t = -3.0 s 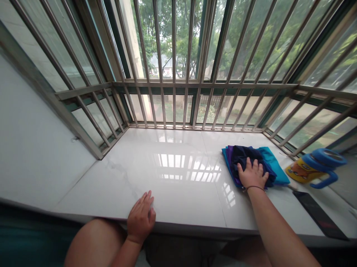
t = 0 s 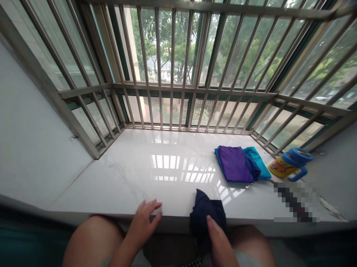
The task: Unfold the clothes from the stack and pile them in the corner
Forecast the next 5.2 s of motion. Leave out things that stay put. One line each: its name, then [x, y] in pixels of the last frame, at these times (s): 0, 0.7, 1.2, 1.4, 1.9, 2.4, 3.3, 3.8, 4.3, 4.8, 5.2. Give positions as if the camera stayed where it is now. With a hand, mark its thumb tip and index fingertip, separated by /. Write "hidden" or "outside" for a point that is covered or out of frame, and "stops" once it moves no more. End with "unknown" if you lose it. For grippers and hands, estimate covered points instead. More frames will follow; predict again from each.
navy blue garment: hidden [183, 237] [179, 237] [184, 232] [169, 162] [161, 197] [144, 170] [135, 157] [113, 153] stops
left hand: [158, 213]/[162, 203] [162, 231]/[166, 231] [153, 231]/[156, 226] [152, 234]/[149, 235] [128, 163]/[127, 161] [146, 229]/[151, 224] unknown

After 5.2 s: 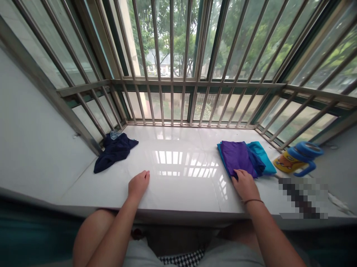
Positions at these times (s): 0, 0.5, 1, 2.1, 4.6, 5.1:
purple garment: [237, 158] [223, 161] [188, 202] [194, 189] [195, 183] [193, 222]
left hand: [148, 172]/[146, 180] [147, 172]/[146, 180] [148, 172]/[146, 180] [148, 173]/[146, 180] [136, 195]/[143, 186] unknown
right hand: [233, 175]/[233, 171] [219, 175]/[217, 172] [198, 188]/[197, 178] [172, 223]/[166, 212] unknown

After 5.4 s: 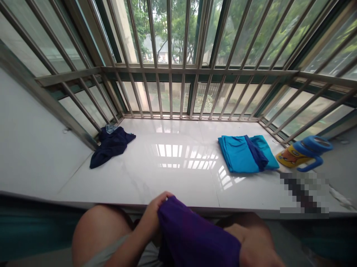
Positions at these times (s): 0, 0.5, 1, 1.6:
purple garment: [192, 237] [115, 130] [118, 140] [118, 140]
left hand: [175, 205]/[177, 200] [117, 143]/[103, 137] [156, 184]/[154, 177] [155, 183]/[154, 176]
right hand: outside [232, 172]/[231, 170] [232, 162]/[233, 162] [246, 158]/[240, 158]

